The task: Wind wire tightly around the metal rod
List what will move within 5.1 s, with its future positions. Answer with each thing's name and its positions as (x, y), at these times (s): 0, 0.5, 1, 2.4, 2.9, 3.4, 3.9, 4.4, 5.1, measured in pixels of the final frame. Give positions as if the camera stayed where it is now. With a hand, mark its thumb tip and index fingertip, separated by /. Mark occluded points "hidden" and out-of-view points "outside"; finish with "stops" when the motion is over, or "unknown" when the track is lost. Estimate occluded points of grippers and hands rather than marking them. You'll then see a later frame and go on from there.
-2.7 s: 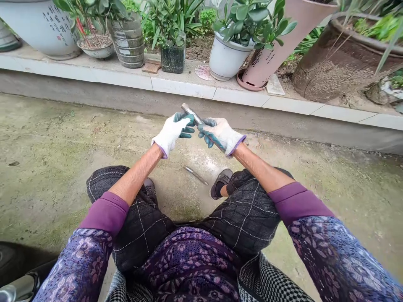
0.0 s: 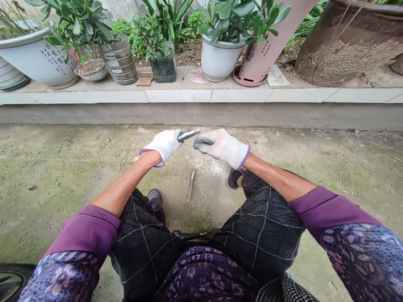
thick rod wound with silver wire: (172, 142) (174, 142) (175, 158) (173, 139) (167, 150) (168, 136) (174, 150) (164, 149) (164, 150)
thin stick spool with silver wire: (191, 185) (189, 181) (189, 181) (186, 178) (187, 175) (187, 172) (184, 167) (183, 166) (187, 165)
left hand: (182, 143)/(182, 144) (186, 147)/(189, 145) (185, 157)/(184, 160) (187, 146)/(188, 143) (176, 150)/(176, 151) (179, 137)/(181, 135) (187, 153)/(187, 154) (173, 150)/(173, 151) (172, 150)/(173, 151)
right hand: (199, 146)/(196, 149) (202, 138)/(200, 141) (200, 144)/(198, 147) (193, 137)/(192, 139) unknown

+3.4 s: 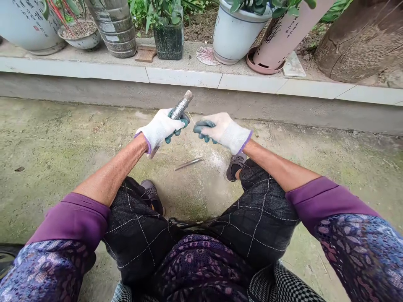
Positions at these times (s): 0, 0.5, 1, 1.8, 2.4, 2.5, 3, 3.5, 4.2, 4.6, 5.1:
thick rod wound with silver wire: (171, 122) (177, 138) (165, 137) (165, 138) (171, 127) (165, 129) (177, 127) (169, 143) (169, 136) (175, 122) (178, 133)
thin stick spool with silver wire: (189, 163) (186, 157) (185, 156) (188, 155) (189, 155) (190, 154) (195, 155) (196, 155) (200, 154) stops
left hand: (184, 124)/(185, 122) (191, 142)/(190, 144) (175, 138)/(174, 139) (173, 138)/(174, 139) (184, 130)/(184, 129) (177, 128)/(176, 130) (193, 133)/(196, 130) (181, 149)/(179, 150) (179, 136)/(180, 138) (187, 127)/(189, 124) (191, 141)/(193, 139)
right hand: (196, 131)/(195, 135) (206, 123)/(204, 126) (198, 137)/(196, 141) (199, 138)/(197, 140) (198, 131)/(199, 135) (197, 134)/(197, 139) (206, 120)/(203, 122) (204, 130)/(201, 133) (204, 131)/(203, 137) (198, 126)/(198, 128) (200, 123)/(201, 126)

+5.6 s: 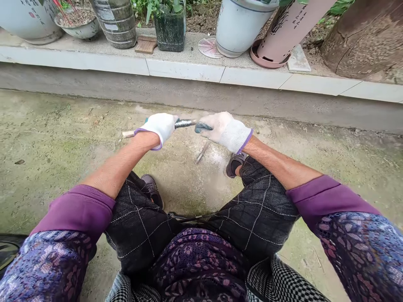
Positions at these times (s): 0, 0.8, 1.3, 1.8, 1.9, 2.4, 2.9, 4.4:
thick rod wound with silver wire: (162, 128) (166, 131) (176, 117) (173, 133) (176, 132) (172, 120) (180, 126) (177, 136)
thin stick spool with silver wire: (202, 151) (204, 153) (204, 156) (206, 161) (206, 161) (204, 160) (200, 161) (201, 165)
left hand: (174, 127)/(175, 128) (178, 130)/(178, 132) (189, 122)/(192, 119) (184, 135)/(185, 137) (188, 135)/(189, 137) (183, 122)/(184, 121) (193, 129)/(195, 128) (187, 137)/(188, 138)

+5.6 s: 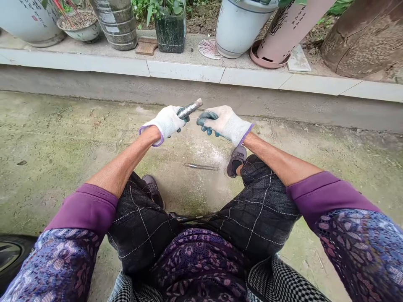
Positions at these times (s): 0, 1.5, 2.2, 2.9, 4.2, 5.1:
thick rod wound with silver wire: (173, 120) (176, 132) (169, 132) (169, 126) (181, 131) (177, 135)
thin stick spool with silver wire: (201, 167) (195, 169) (196, 170) (197, 168) (191, 169) (187, 169)
left hand: (186, 124)/(188, 122) (187, 139)/(192, 138) (178, 130)/(179, 132) (182, 127)/(181, 127) (194, 136)/(195, 136) (190, 140)/(190, 141)
right hand: (200, 124)/(198, 126) (199, 118)/(201, 119) (204, 129)/(199, 133) (200, 133)/(196, 134) (205, 120)/(205, 121) (202, 124)/(203, 124)

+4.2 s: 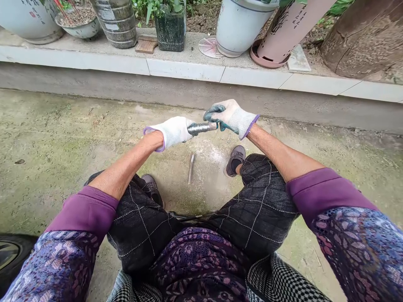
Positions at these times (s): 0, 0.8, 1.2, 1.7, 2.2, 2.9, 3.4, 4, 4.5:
thick rod wound with silver wire: (181, 130) (177, 134) (175, 119) (173, 134) (175, 128) (178, 120) (171, 131) (169, 123) (179, 128)
thin stick spool with silver wire: (191, 169) (187, 168) (188, 168) (186, 165) (187, 164) (187, 161) (187, 158) (186, 157) (190, 157)
left hand: (194, 136)/(195, 135) (189, 140)/(189, 140) (186, 123)/(187, 123) (187, 138)/(186, 139) unknown
right hand: (206, 119)/(205, 120) (203, 123)/(203, 123) (197, 125)/(197, 126) (202, 121)/(204, 122) (196, 131)/(194, 131) (199, 122)/(199, 123) (204, 122)/(202, 123) (196, 130)/(196, 130) (201, 120)/(204, 121)

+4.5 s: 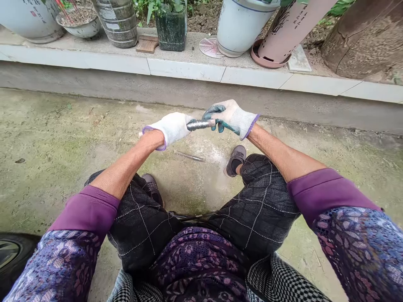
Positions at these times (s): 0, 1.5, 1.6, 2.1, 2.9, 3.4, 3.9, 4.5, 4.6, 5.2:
thick rod wound with silver wire: (179, 128) (168, 125) (169, 128) (176, 122) (179, 124) (170, 128) (173, 128) (177, 129) (178, 128) (169, 129)
thin stick spool with silver wire: (190, 156) (195, 153) (195, 153) (196, 152) (193, 152) (199, 154) (200, 154) (199, 154) (199, 154) (199, 158)
left hand: (191, 130)/(192, 132) (178, 124)/(179, 125) (180, 128)/(181, 129) (187, 128)/(189, 125) (189, 130)/(192, 128) (180, 127)/(181, 128) unknown
right hand: (201, 120)/(205, 120) (200, 126)/(199, 127) (203, 121)/(202, 123) (202, 127)/(199, 127) (199, 121)/(201, 122) (198, 121)/(199, 122) (199, 125)/(198, 125) (200, 119)/(202, 120) (199, 120)/(202, 120) (199, 127)/(197, 128)

